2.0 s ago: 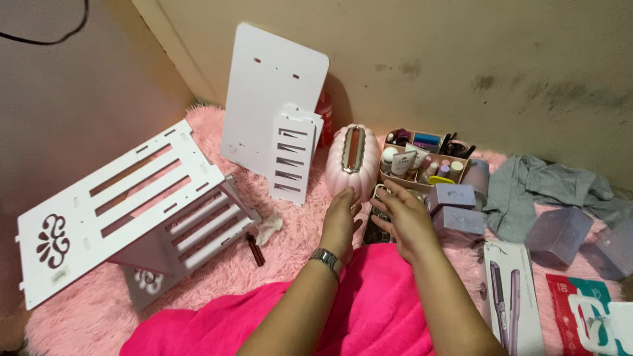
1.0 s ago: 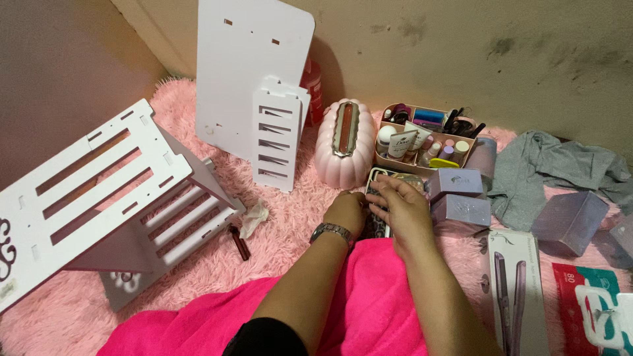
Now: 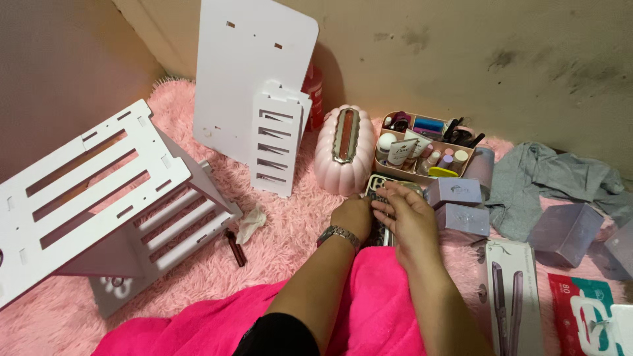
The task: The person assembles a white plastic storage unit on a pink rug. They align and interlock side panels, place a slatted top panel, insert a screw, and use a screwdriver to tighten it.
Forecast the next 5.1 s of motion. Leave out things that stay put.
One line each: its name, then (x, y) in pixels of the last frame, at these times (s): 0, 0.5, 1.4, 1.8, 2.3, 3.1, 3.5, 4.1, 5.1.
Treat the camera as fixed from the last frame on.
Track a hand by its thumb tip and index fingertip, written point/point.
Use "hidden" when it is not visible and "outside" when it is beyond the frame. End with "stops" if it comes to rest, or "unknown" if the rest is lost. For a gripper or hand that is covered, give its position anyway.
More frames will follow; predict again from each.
small dark screw: hidden hidden (270, 196) (185, 216) (62, 235) (19, 219) (14, 222) (12, 222) outside
left hand: (368, 211)/(370, 206) (368, 200)/(366, 196) (261, 201)/(266, 191) (176, 223)/(189, 212) (53, 251)/(69, 236) (7, 264)/outside stops
right hand: (393, 193)/(385, 185) (393, 192)/(384, 186) (280, 197)/(277, 192) (194, 215)/(194, 213) (69, 229)/(79, 229) (19, 222)/(31, 211) (16, 224)/(23, 215) (13, 224)/(21, 215) (18, 230)/(9, 224)

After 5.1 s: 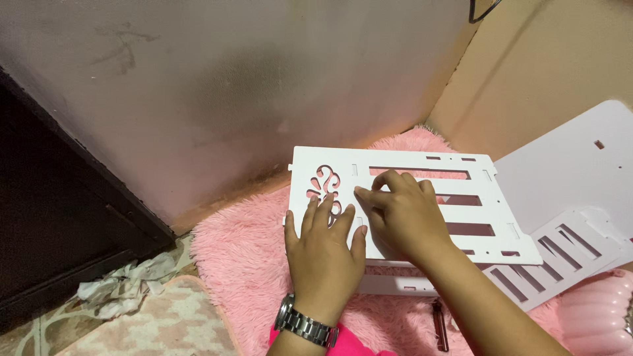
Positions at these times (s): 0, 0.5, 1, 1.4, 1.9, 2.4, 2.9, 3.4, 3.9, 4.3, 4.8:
red-handled screwdriver: (438, 320) (438, 320) (438, 320) (438, 320) (438, 320) (438, 320) (438, 320) (437, 300) (450, 318) (491, 337) (531, 342)
left hand: (361, 230)/(350, 209) (370, 224)/(357, 203) (331, 215)/(352, 190) (353, 229)/(392, 211) (407, 267)/(446, 255) (400, 284)/(421, 279) (392, 285)/(406, 286) (392, 287)/(403, 288) (392, 298)/(401, 294) (390, 302)/(401, 294) (394, 299)/(409, 275)
right hand: (368, 205)/(358, 194) (388, 193)/(381, 173) (451, 205)/(415, 192) (494, 229)/(454, 213) (531, 278)/(494, 260) (493, 304)/(468, 286) (436, 298)/(435, 291) (431, 316)/(439, 300) (442, 329)/(454, 316) (487, 329)/(501, 315) (568, 301)/(548, 296)

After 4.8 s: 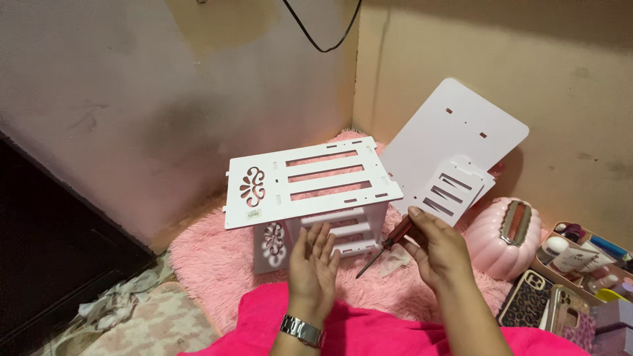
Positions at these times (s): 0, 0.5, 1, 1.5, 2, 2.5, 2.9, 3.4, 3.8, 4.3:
white slatted storage unit: (312, 198) (312, 198) (312, 198) (309, 187) (310, 184) (311, 184) (316, 192) (327, 207) (331, 211) (330, 216)
red-handled screwdriver: (390, 240) (402, 212) (405, 210) (388, 181) (384, 177) (388, 182) (394, 193) (414, 215) (421, 223) (423, 231)
left hand: (299, 233)/(319, 223) (248, 211)/(269, 201) (256, 214)/(214, 203) (298, 223)/(277, 191) (282, 219)/(279, 188) (284, 217)/(283, 188) (286, 224)/(285, 195) (296, 240)/(294, 210) (300, 245)/(299, 212) (296, 250)/(296, 214)
right hand: (417, 212)/(411, 215) (424, 177)/(410, 183) (421, 180)/(412, 182) (365, 197)/(389, 170) (376, 194)/(383, 168) (381, 190)/(386, 178) (388, 199)/(392, 186) (407, 218)/(409, 204) (414, 227)/(417, 211) (421, 241)/(418, 219)

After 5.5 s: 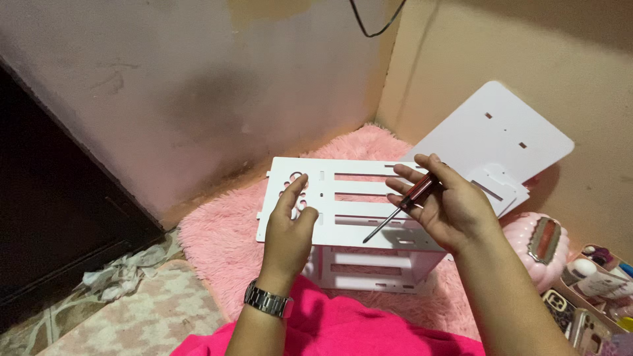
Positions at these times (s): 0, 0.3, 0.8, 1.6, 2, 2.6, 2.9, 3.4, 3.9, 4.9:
red-handled screwdriver: (407, 202) (390, 192) (376, 169) (332, 156) (330, 157) (329, 158) (325, 159) stops
left hand: (311, 209)/(304, 177) (304, 189)/(302, 165) (315, 199)/(302, 174) (328, 217)/(307, 191) stops
right hand: (436, 156)/(415, 158) (412, 152)/(406, 159) (388, 144)/(396, 130) (331, 140)/(339, 125) (328, 143)/(337, 127) (326, 145)/(334, 129) (322, 150)/(327, 120) (327, 150)/(322, 119) (329, 147)/(327, 118) (330, 142)/(329, 116)

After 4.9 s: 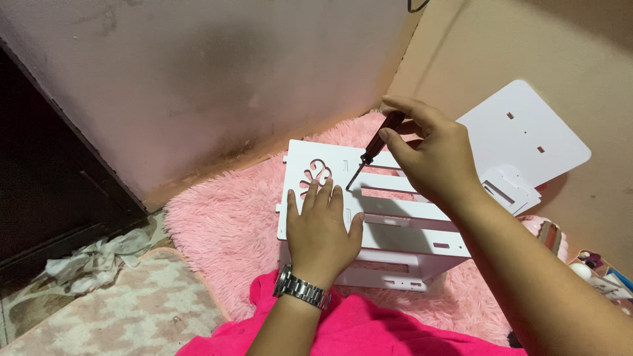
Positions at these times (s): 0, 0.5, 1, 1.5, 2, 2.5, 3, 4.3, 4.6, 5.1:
left hand: (358, 218)/(336, 188) (347, 190)/(332, 173) (303, 171)/(319, 161) (333, 204)/(327, 178) (333, 208)/(327, 184) stops
right hand: (386, 132)/(386, 101) (400, 131)/(386, 100) (386, 128)/(381, 106) (387, 128)/(386, 108) (386, 130)/(382, 109) (388, 128)/(379, 102) (380, 127)/(378, 106) (386, 128)/(380, 104) (377, 130)/(377, 109) (382, 132)/(376, 105)

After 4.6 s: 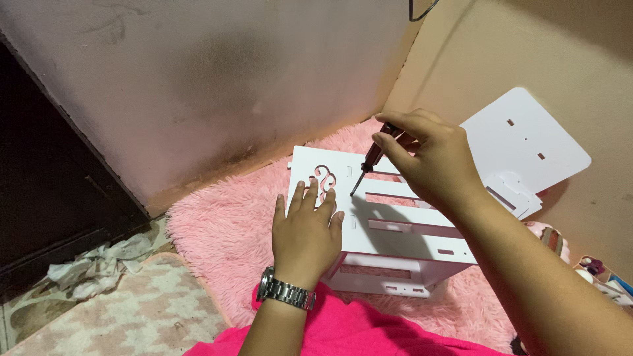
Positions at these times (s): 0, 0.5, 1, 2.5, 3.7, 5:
right hand: (379, 138)/(380, 117) (384, 139)/(378, 113) (376, 139)/(385, 126) (381, 141)/(381, 115) (387, 140)/(384, 120) (377, 147)/(379, 139)

